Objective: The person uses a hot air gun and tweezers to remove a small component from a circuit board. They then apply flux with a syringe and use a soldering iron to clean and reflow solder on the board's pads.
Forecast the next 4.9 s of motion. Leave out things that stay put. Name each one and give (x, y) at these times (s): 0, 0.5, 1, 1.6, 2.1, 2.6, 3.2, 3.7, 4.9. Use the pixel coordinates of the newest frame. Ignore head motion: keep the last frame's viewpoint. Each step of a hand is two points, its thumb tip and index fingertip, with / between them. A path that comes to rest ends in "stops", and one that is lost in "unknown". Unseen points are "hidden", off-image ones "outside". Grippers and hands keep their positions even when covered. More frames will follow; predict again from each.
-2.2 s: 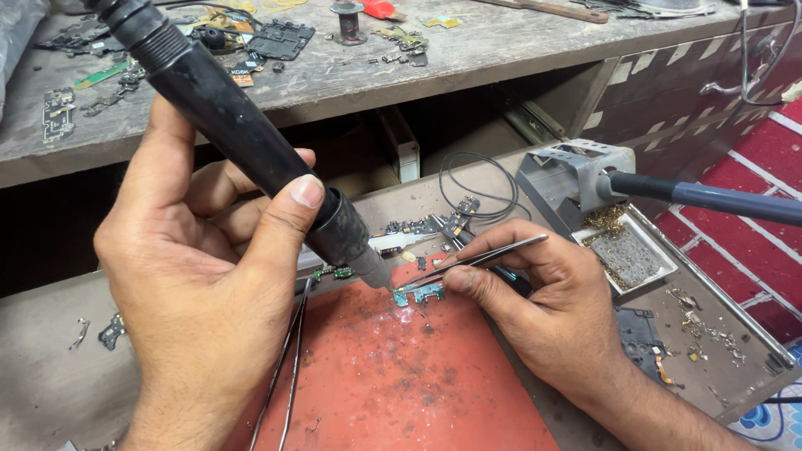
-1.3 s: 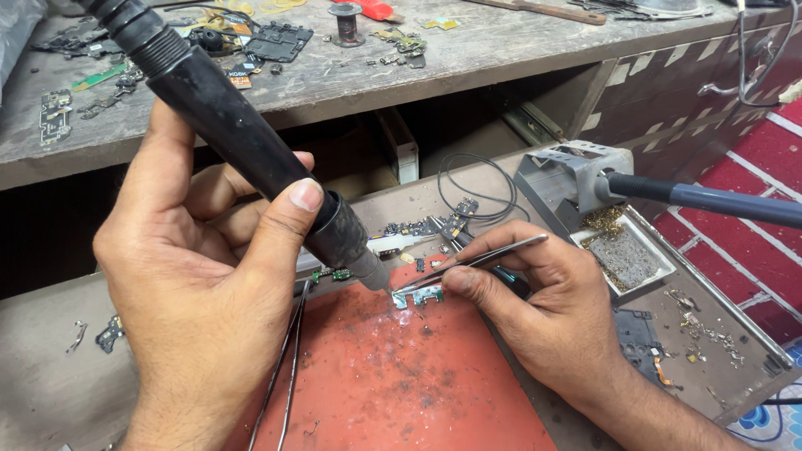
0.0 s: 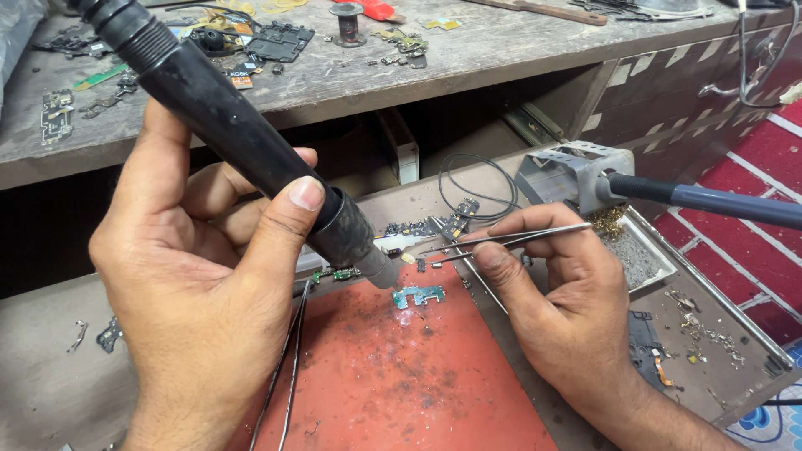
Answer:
dark metal tweezers: (506, 242) (512, 239) (514, 237) (514, 236) (509, 242) (521, 271) (503, 287) stops
right hand: (481, 253)/(490, 234) (489, 250)/(498, 230) (492, 246)/(498, 231) (490, 246)/(498, 230) (488, 253)/(493, 237) (493, 277)/(504, 266) (474, 293)/(488, 278) (469, 292)/(487, 281) (472, 289)/(488, 274)

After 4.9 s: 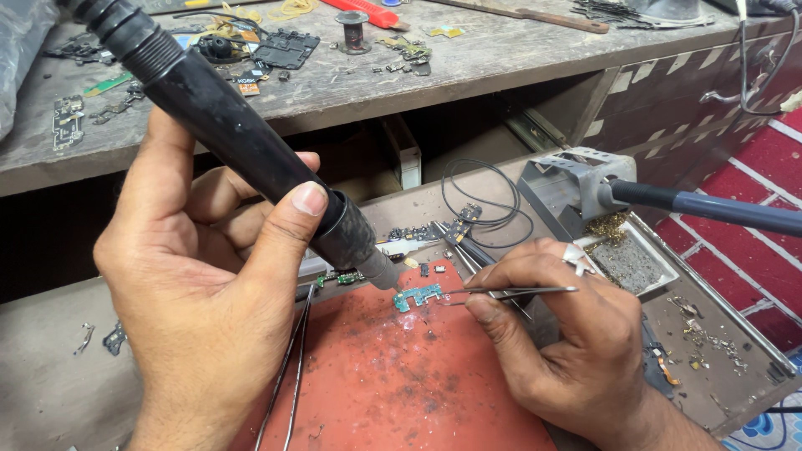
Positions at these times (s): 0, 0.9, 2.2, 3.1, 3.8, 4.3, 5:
black hot air gun: (244, 143) (241, 140) (227, 129) (208, 126) (178, 114) (174, 110) (209, 123)
dark metal tweezers: (509, 292) (517, 283) (494, 290) (493, 305) stops
flux syringe with blue label: (395, 248) (395, 248) (395, 248) hidden (424, 132) (496, 101) (502, 167)
left hand: (312, 192)/(201, 70) (310, 191)/(185, 66) (304, 184)/(177, 56) (284, 182)/(157, 53) (264, 167)/(113, 34) (256, 166)/(107, 43) (285, 181)/(149, 54)
right hand: (477, 294)/(493, 279) (490, 273)/(513, 274) (482, 286)/(490, 280) (394, 258)/(368, 235) (474, 173)/(438, 94) (472, 171)/outside (479, 213)/(596, 38)

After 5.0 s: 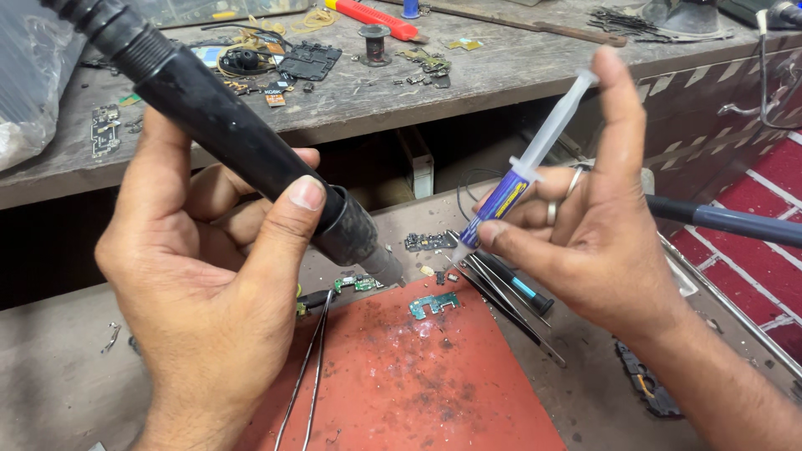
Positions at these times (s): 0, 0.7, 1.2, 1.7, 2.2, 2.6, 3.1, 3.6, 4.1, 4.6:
black hot air gun: (239, 135) (264, 154) (276, 156) (272, 155) (274, 158) (273, 158) (263, 153) (229, 142) (198, 132) (218, 139)
flux syringe with blue label: (519, 178) (500, 216) (503, 216) (503, 217) (506, 220) (505, 220) (520, 150) (403, 216) (398, 256) (347, 305)
left hand: (309, 190)/(187, 71) (327, 203)/(220, 87) (336, 205)/(230, 88) (329, 212)/(231, 101) (335, 208)/(231, 87) (335, 206)/(231, 86) (326, 203)/(219, 86) (321, 202)/(190, 74) (287, 180)/(151, 50) (285, 202)/(168, 58)
right hand: (495, 223)/(612, 54) (474, 258)/(563, 129) (477, 257)/(570, 126) (474, 258)/(570, 125) (478, 263)/(571, 126) (478, 262)/(570, 126) (507, 195)/(640, 35) (430, 224)/(403, 199) (408, 223)/(395, 218) (346, 229)/(331, 227)

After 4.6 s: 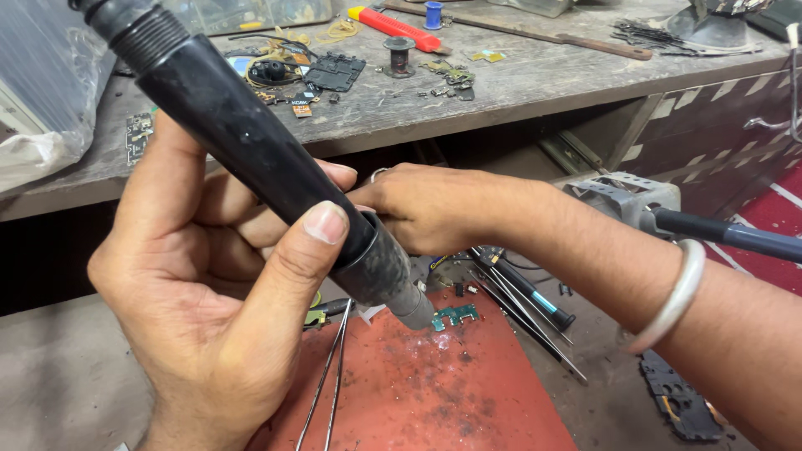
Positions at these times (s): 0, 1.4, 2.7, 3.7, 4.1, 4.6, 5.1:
black hot air gun: (263, 149) (282, 152) (321, 171) (418, 112) (422, 125) (426, 138) (422, 142)
blue-handled soldering iron: (742, 237) (742, 237) (742, 237) (748, 199) outside (793, 273) (773, 292)
left hand: (325, 211)/(217, 70) (338, 220)/(231, 80) (388, 225)/(285, 94) (457, 152)/(426, 107) (467, 161)/(390, 76) (479, 180)/(382, 81) (473, 186)/(373, 78)
right hand: (369, 234)/(353, 232) (341, 265)/(304, 197) (638, 277)/(622, 273) (624, 193)/(631, 168) (755, 223)/(753, 218) (690, 254)/(681, 242) (675, 267)/(673, 246)

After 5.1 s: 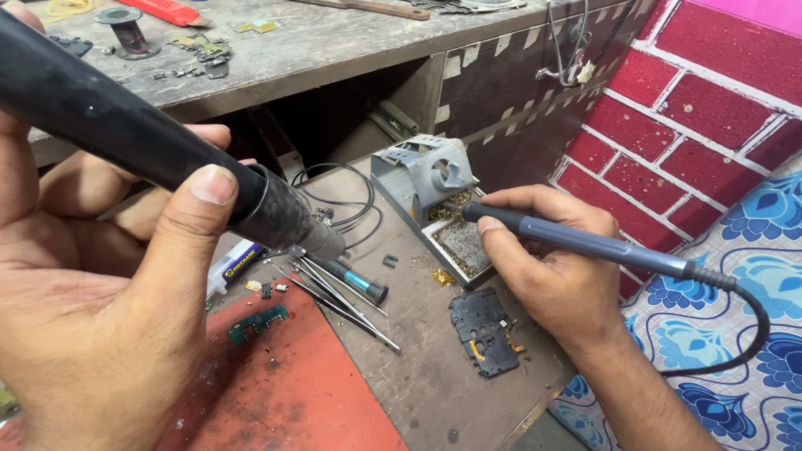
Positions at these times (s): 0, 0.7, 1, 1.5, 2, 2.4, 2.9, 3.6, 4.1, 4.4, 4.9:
black hot air gun: (123, 133) (128, 136) (132, 139) (135, 134) (133, 135) (124, 138) (125, 137) (104, 134) (103, 131) (100, 133) (111, 137)
blue-handled soldering iron: (554, 234) (552, 234) (550, 234) (545, 237) (539, 240) (540, 227) (540, 234) stops
left hand: (211, 180)/(17, 49) (214, 181)/(30, 54) (218, 183)/(39, 54) (220, 181)/(49, 50) (221, 173)/(35, 40) (215, 170)/(25, 34) (216, 173)/(20, 40) (207, 172)/outside (202, 169)/outside (199, 170)/outside (210, 176)/outside

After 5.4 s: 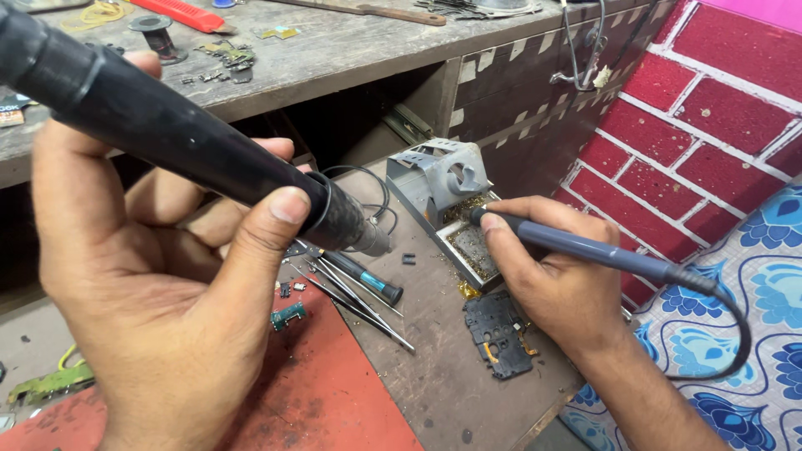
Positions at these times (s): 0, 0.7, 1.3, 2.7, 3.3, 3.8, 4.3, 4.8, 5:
black hot air gun: (194, 148) (181, 141) (172, 136) (12, 179) outside outside outside stops
blue-handled soldering iron: (554, 239) (560, 236) (564, 235) (536, 270) (468, 271) (443, 299) (437, 315) stops
left hand: (295, 185)/(139, 67) (278, 197)/(110, 77) (265, 183)/(86, 74) (145, 217)/outside (112, 228)/outside (82, 260)/outside (81, 272)/outside stops
right hand: (491, 220)/(491, 211) (497, 220)/(494, 207) (503, 218)/(498, 205) (461, 266)/(437, 245) (379, 288)/(369, 264) (358, 317)/(352, 294) (347, 337)/(343, 309) stops

